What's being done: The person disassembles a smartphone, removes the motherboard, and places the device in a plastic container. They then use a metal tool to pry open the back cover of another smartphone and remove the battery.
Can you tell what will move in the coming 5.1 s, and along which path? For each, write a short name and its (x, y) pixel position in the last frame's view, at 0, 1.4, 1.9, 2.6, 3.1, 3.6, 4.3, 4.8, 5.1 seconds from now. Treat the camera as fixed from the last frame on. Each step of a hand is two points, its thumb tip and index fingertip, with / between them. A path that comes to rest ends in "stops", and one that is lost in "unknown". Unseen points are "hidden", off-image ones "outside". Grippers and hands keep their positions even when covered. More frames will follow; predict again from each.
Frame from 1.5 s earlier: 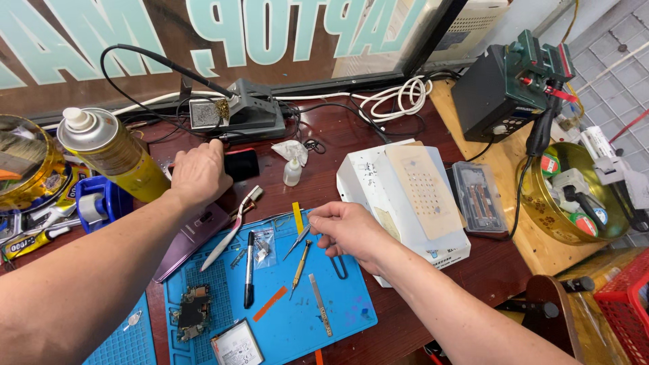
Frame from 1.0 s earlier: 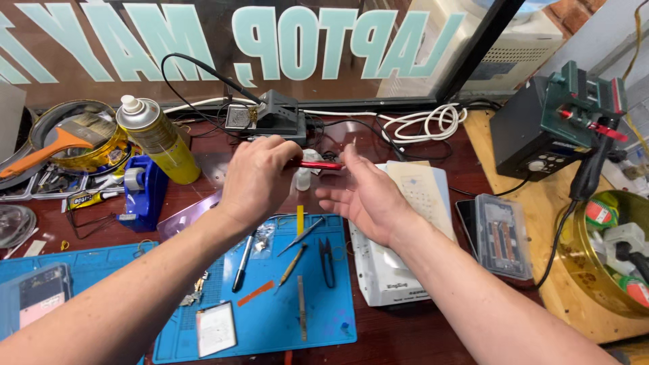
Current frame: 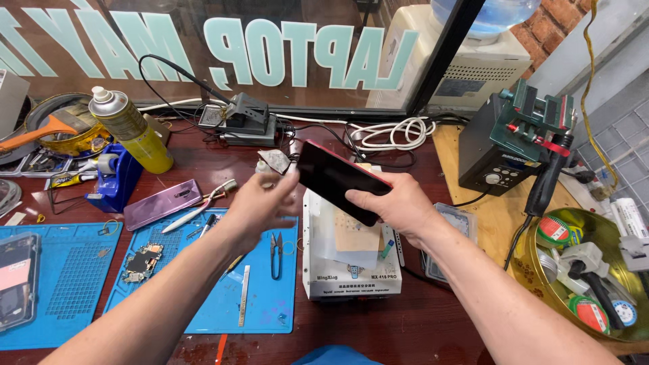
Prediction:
smartphone with black screen: (341, 182) (356, 183) (361, 203) (334, 189) (334, 188) (338, 189) (342, 191) stops
red phone back cover: (346, 162) (369, 166) (367, 178) (340, 175) (341, 174) (344, 174) stops
flat metal pry tool: (243, 295) (292, 204) (346, 159) (407, 125) (411, 147) (406, 176) (408, 177) (413, 162) (417, 152)
left hand: (292, 182)/(286, 189) (295, 213)/(291, 211) (353, 164)/(348, 166) (314, 152)/(314, 158) (316, 153)/(314, 159) (319, 155)/(317, 161) stops
right hand: (353, 197)/(351, 180) (374, 190)/(372, 183) (366, 191)/(362, 191) (414, 153)/(396, 156) (385, 175)/(382, 174) (384, 174)/(383, 171) (390, 174)/(390, 176) (421, 158)/(404, 152) (404, 154)/(394, 156)

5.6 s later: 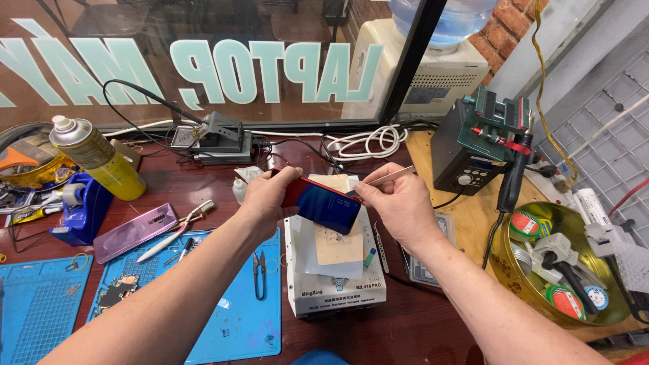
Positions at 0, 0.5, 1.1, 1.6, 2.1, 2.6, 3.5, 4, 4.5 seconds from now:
flat metal pry tool: (383, 179) (381, 185) (385, 186) (359, 166) (351, 172) stops
right hand: (359, 186)/(364, 187) (356, 191)/(363, 196) (357, 188)/(364, 191) (333, 173)/(339, 174) (328, 177)/(335, 183) (328, 177)/(334, 180) (334, 174)/(342, 175) (330, 178)/(339, 183) (328, 177)/(335, 182)

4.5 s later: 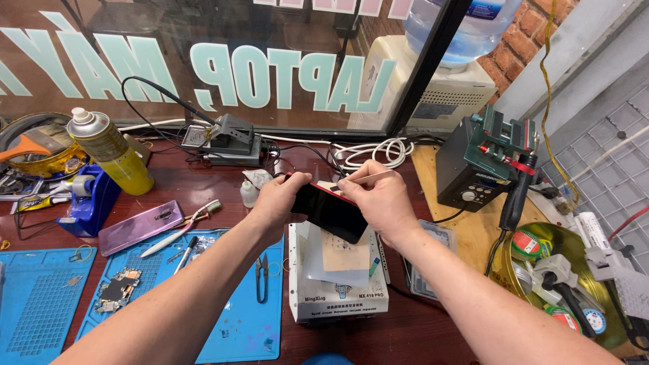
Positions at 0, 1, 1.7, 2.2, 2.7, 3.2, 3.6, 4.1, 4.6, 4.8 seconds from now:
smartphone with black screen: (329, 211) (322, 206) (343, 183) (339, 191) (340, 190) (340, 188) (344, 192) (345, 196) (342, 178) (345, 187)
red phone back cover: (329, 193) (320, 183) (341, 145) (338, 162) (343, 155) (342, 152) (349, 158) (349, 160) (358, 160) (365, 168)
flat metal pry tool: (365, 178) (349, 183) (393, 161) (401, 154) (410, 155) (412, 157) (417, 161) (397, 187) (432, 153) (416, 164)
left hand: (307, 176)/(309, 184) (315, 170)/(317, 181) (352, 170)/(331, 155) (348, 185)/(338, 168) (363, 172)/(345, 157) (367, 164)/(341, 159) (374, 170)/(345, 164) (373, 173)/(347, 165) (360, 179)/(349, 168) (364, 185)/(350, 178)
right hand: (340, 183)/(346, 188) (331, 182)/(339, 186) (370, 161)/(380, 165) (372, 152)/(377, 154) (382, 152)/(388, 156) (378, 151)/(382, 156) (385, 159)/(391, 165) (372, 174)/(378, 170) (409, 145)/(414, 151) (387, 156)/(392, 159)

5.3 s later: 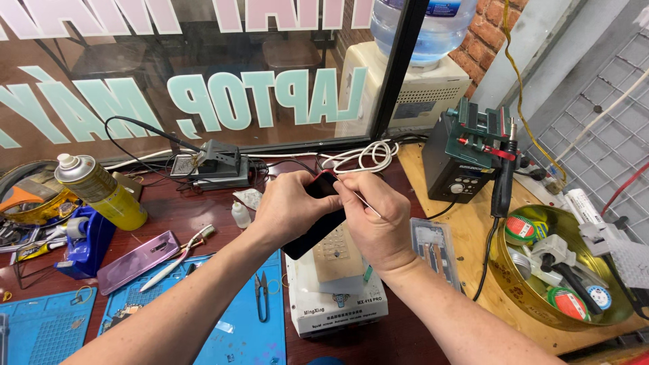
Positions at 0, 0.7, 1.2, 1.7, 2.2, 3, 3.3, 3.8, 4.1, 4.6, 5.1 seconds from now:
smartphone with black screen: (315, 219) (317, 215) (339, 222) (332, 223) (328, 223) (323, 214) (324, 232) (291, 232) (301, 224) (325, 220) (332, 223)
red phone back cover: (324, 173) (351, 209) (351, 207) (328, 211) (316, 211) (290, 186) (324, 227) (331, 234) (388, 198) (427, 241) (420, 244)
flat metal pry tool: (365, 202) (398, 203) (393, 204) (386, 205) (358, 229) (361, 199) (377, 201) (381, 214) (437, 195) (466, 239) (409, 180)
left hand: (343, 200)/(318, 196) (344, 233)/(327, 211) (338, 231)/(326, 205) (322, 228)/(304, 213) (324, 229)/(305, 214) (330, 198)/(295, 178) (332, 215)/(317, 193) (283, 206)/(294, 213) (302, 216)/(313, 211) (318, 212)/(326, 203) (322, 216)/(331, 204)
right hand: (339, 187)/(344, 186) (368, 206)/(379, 211) (361, 210)/(368, 214) (357, 211)/(364, 214) (338, 220)/(349, 220) (333, 199)/(341, 204) (347, 203)/(354, 209) (357, 217)/(362, 219) (416, 188)/(419, 190) (445, 233)/(454, 237) (390, 200)/(381, 195)

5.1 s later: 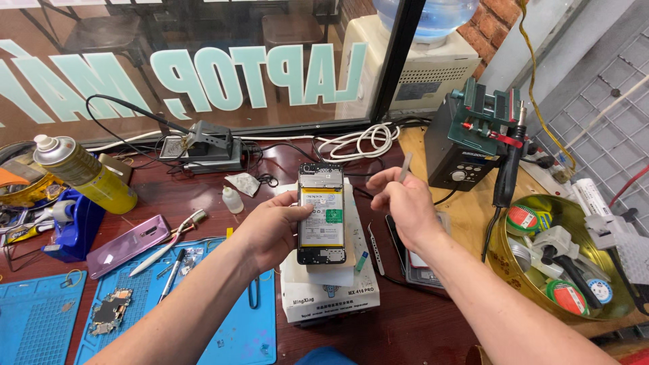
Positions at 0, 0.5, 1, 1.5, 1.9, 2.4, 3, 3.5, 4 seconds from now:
smartphone with black screen: (321, 213) (305, 229) (318, 225) (317, 232) stops
flat metal pry tool: (405, 168) (375, 173) (434, 219) (432, 219) hidden hidden hidden hidden hidden
gold precision screwdriver: (202, 295) (202, 295) (202, 295) (202, 295) (210, 255) (276, 199) (309, 203) (308, 202) (275, 186)
left hand: (311, 205)/(322, 193) (299, 219)/(299, 206) (317, 219)/(302, 207) (219, 259)/(215, 258) (222, 260)/(219, 255) (307, 202)/(308, 203) (314, 223)/(294, 199) (316, 226)/(289, 204) (314, 226)/(278, 213)
right hand: (384, 190)/(375, 183) (374, 184)/(362, 198) (428, 229)/(428, 229) (432, 239)/(424, 229) (390, 183)/(391, 184) (330, 169)/(323, 180) (320, 187)/(323, 150) (322, 181)/(318, 160) (303, 187)/(314, 172)

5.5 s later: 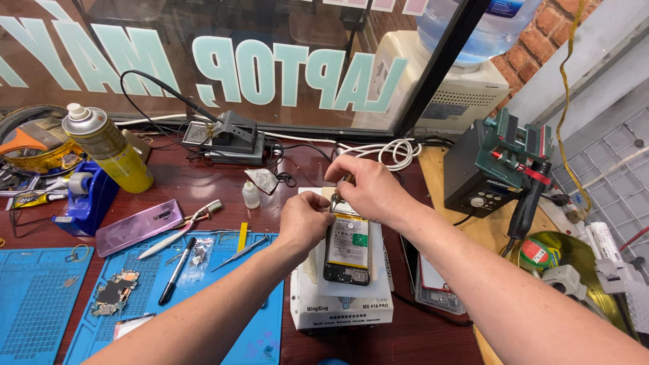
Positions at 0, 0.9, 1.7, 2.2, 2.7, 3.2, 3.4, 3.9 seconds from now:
gold precision screwdriver: (342, 189) (350, 186) (338, 197) (340, 194) (359, 188) (374, 194) (375, 194) hidden
left hand: (331, 217)/(326, 208) (332, 216)/(328, 209) (334, 216)/(329, 211) (333, 216)/(328, 210) (330, 209)/(331, 208) (338, 209)/(341, 205) (332, 214)/(338, 208) (335, 209)/(339, 198)
right hand: (343, 185)/(332, 179) (345, 186)/(338, 173) (339, 191)/(326, 181) (343, 191)/(335, 182) (356, 182)/(352, 178) (370, 187)/(367, 183) stops

